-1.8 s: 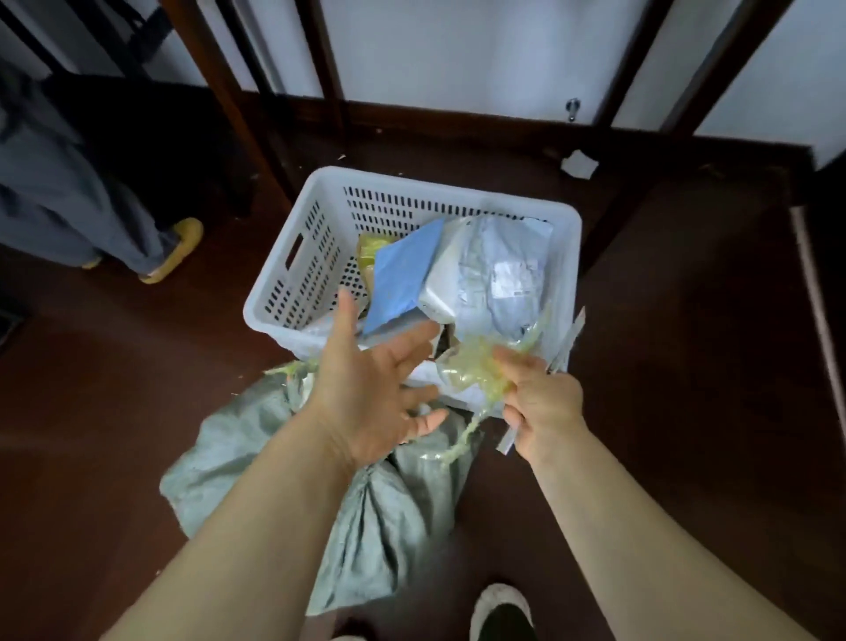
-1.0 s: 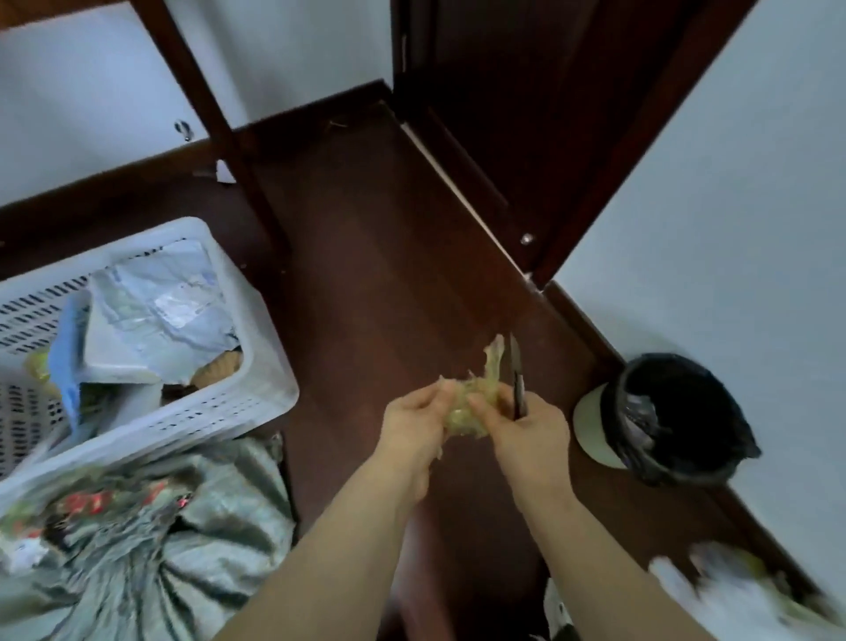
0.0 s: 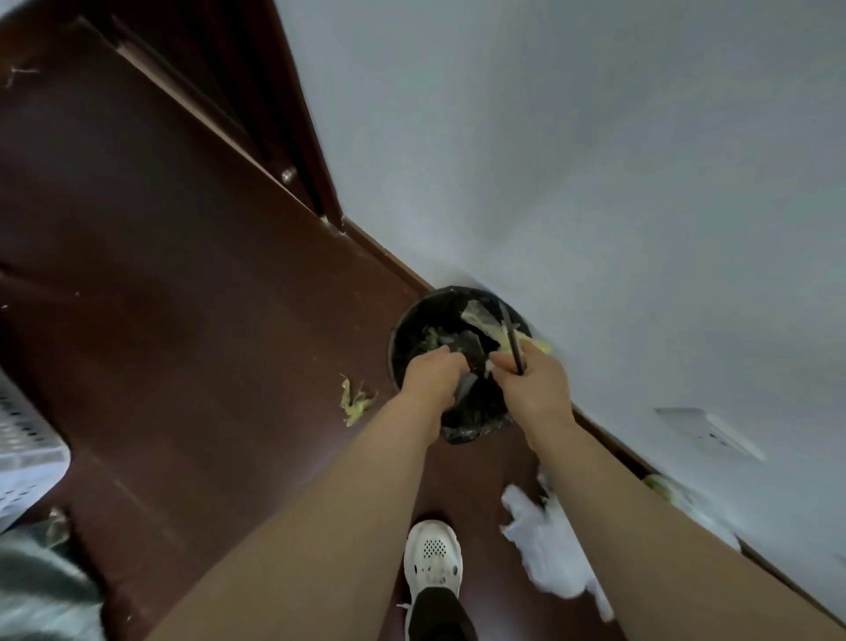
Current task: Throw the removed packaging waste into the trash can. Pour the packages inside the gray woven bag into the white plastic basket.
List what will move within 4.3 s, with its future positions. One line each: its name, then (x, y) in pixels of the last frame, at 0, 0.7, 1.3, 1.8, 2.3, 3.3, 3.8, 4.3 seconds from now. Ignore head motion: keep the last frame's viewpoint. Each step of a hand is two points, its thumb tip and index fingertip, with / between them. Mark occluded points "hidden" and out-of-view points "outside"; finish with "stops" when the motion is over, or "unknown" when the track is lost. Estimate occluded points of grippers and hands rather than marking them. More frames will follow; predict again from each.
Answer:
gray woven bag: (46, 588) (46, 588) (46, 588) outside outside outside outside outside
slim metal utility knife: (512, 340) (283, 370) outside outside outside outside outside outside
crumpled wad of yellow tape: (502, 333) (352, 374) hidden hidden hidden hidden hidden hidden
left hand: (461, 366)/(460, 357) (234, 406)/(223, 408) outside outside outside outside outside outside
right hand: (497, 366)/(503, 343) (271, 361)/(255, 360) outside outside outside outside outside outside

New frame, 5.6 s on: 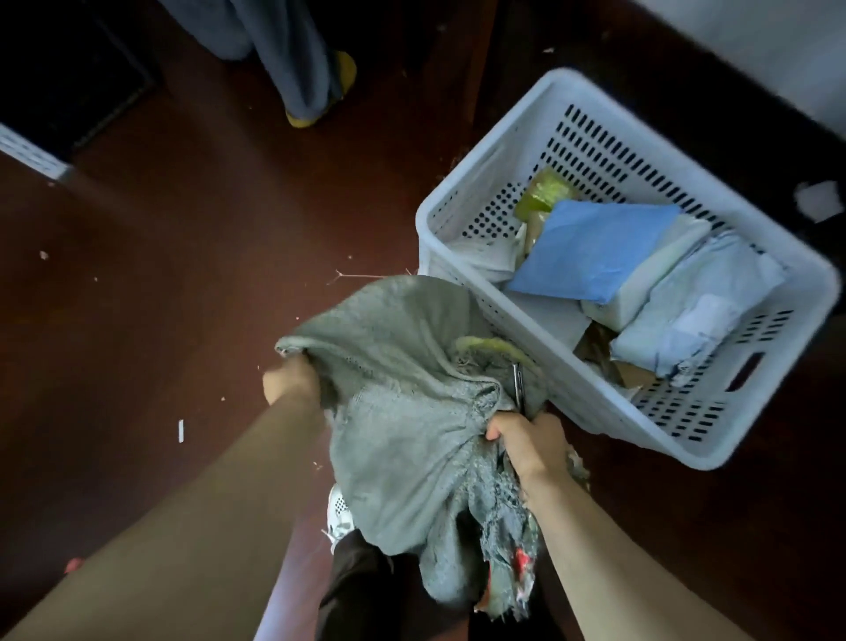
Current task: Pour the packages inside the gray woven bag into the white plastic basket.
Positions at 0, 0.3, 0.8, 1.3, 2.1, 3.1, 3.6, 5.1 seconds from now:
gray woven bag: (416, 430) (414, 466) hidden hidden (707, 127) (691, 161) outside outside
slim metal utility knife: (518, 389) (615, 395) hidden hidden outside (799, 169) outside outside
left hand: (309, 346)/(313, 354) (253, 216)/(276, 279) unknown
right hand: (490, 433)/(504, 436) (558, 459)/(578, 457) unknown

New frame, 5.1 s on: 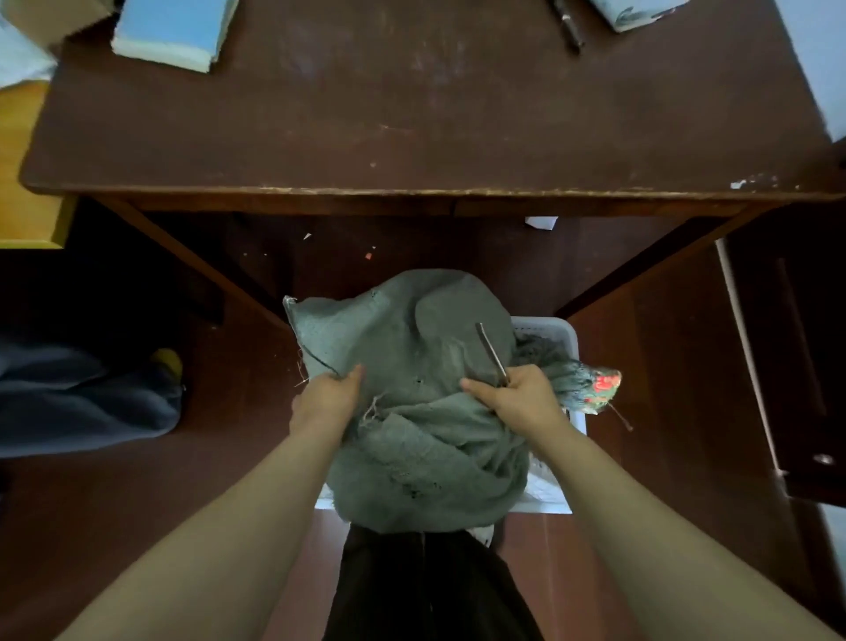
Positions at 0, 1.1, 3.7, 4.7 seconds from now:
gray woven bag: (423, 403) (412, 391) (403, 434) (425, 464)
slim metal utility knife: (493, 354) (436, 378) (601, 321) (607, 341)
left hand: (358, 365)/(340, 392) (366, 282)/(366, 292) (241, 181)/(285, 216) (291, 396)/(250, 361)
right hand: (461, 385)/(467, 394) (389, 395)/(393, 407) (546, 341)/(553, 348) (589, 369)/(580, 365)

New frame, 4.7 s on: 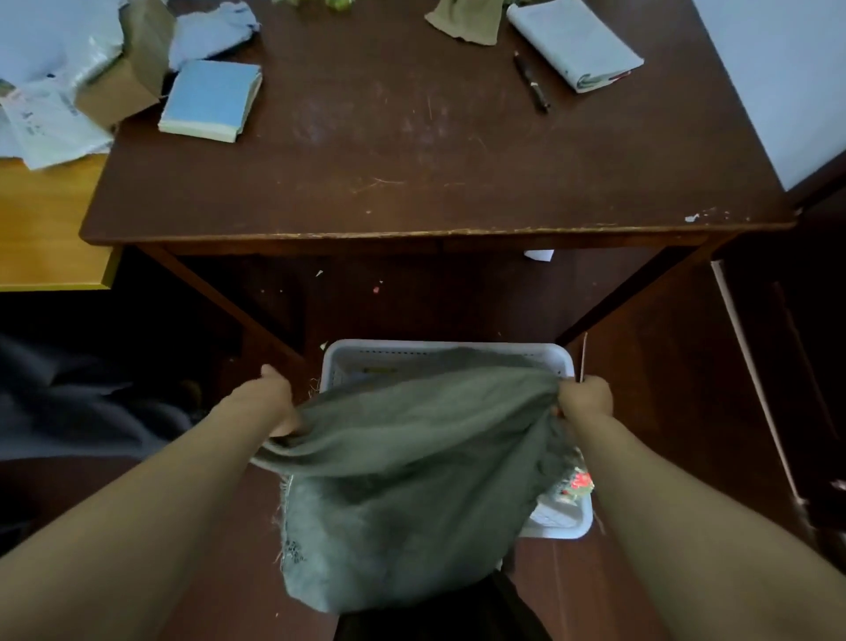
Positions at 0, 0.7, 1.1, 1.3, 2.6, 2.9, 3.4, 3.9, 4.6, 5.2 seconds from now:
gray woven bag: (416, 476) (385, 402) (410, 474) (399, 473) (394, 440) (409, 443) (413, 451) (400, 440) (414, 452) (402, 450)
slim metal utility knife: (583, 359) (503, 317) (461, 310) (471, 345) (462, 319) (518, 350) (511, 417) (427, 351) (473, 390) (445, 417)
left hand: (295, 413)/(260, 383) (335, 143)/(330, 170) (418, 301)/(423, 323) (310, 338)/(334, 352) (334, 303)/(331, 301) (369, 289)/(381, 289) (437, 426)/(405, 404) (371, 414)/(380, 371) (426, 425)/(422, 393) (375, 384)/(379, 384)
right hand: (567, 386)/(560, 382) (463, 347)/(464, 344) (434, 347)/(436, 307) (455, 369)/(450, 380) (442, 345)/(435, 358) (483, 365)/(488, 393) (474, 431)/(474, 446) (421, 368)/(435, 322) (469, 398)/(474, 377) (411, 427)/(431, 419)

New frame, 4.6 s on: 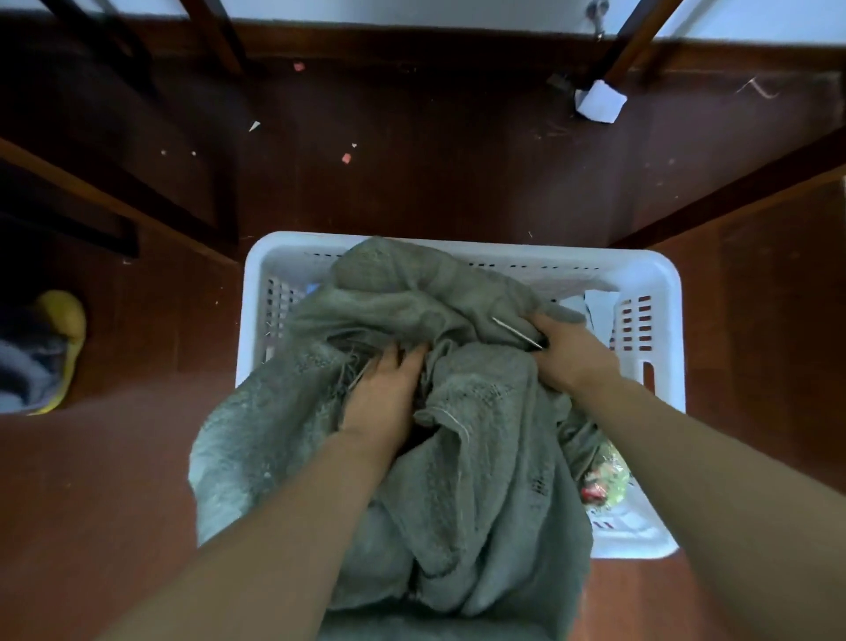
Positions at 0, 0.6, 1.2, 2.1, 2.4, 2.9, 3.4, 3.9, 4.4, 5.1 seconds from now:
gray woven bag: (410, 443) (391, 528) hidden (334, 531) (356, 523) (380, 481) (443, 429) (472, 423) (423, 445) (466, 459)
slim metal utility knife: (518, 333) (509, 443) hidden (479, 357) (529, 360) (491, 297) (699, 413) (732, 312) (526, 315) (734, 351)
left hand: (431, 396)/(424, 336) (317, 353)/(330, 344) unknown
right hand: (512, 349)/(518, 309) (420, 492)/(461, 429) unknown

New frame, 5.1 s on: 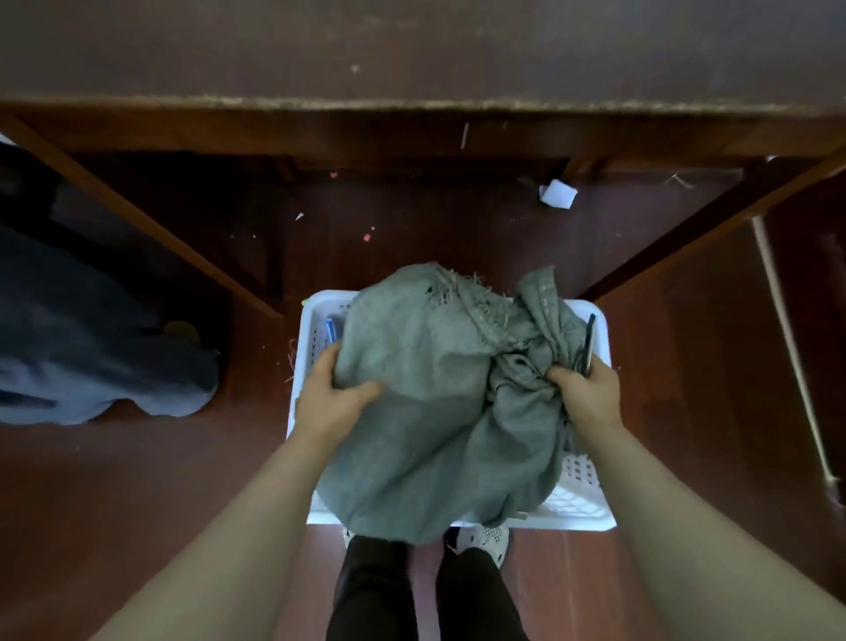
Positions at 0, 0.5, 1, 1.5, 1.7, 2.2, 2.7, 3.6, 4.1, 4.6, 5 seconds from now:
gray woven bag: (443, 403) (466, 401) (478, 387) (533, 380) (519, 425) (500, 418) (453, 404) (534, 405) (608, 378) (675, 272) (764, 421)
slim metal utility knife: (587, 344) (669, 368) (724, 316) (773, 290) (639, 337) (717, 444) (474, 370) outside outside hidden hidden
brown taped parcel: hidden hidden (580, 549) (551, 561) stops
left hand: (388, 373)/(365, 350) (365, 240)/(382, 281) (381, 63)/(397, 86) (472, 41)/(518, 93) (561, 202)/(596, 233) (469, 441)/(413, 358) (451, 422)/(419, 374) (440, 473)/(412, 380) (381, 415)/(398, 401) (321, 367)/(336, 342) (816, 275)/(774, 84)
right hand: (543, 370)/(549, 352) (587, 373)/(595, 366) (640, 332)/(641, 312) (652, 319)/(672, 293) (539, 432)/(549, 333) (626, 385)/(639, 397) (477, 390)/(484, 366) (662, 316)/(660, 312) outside unknown

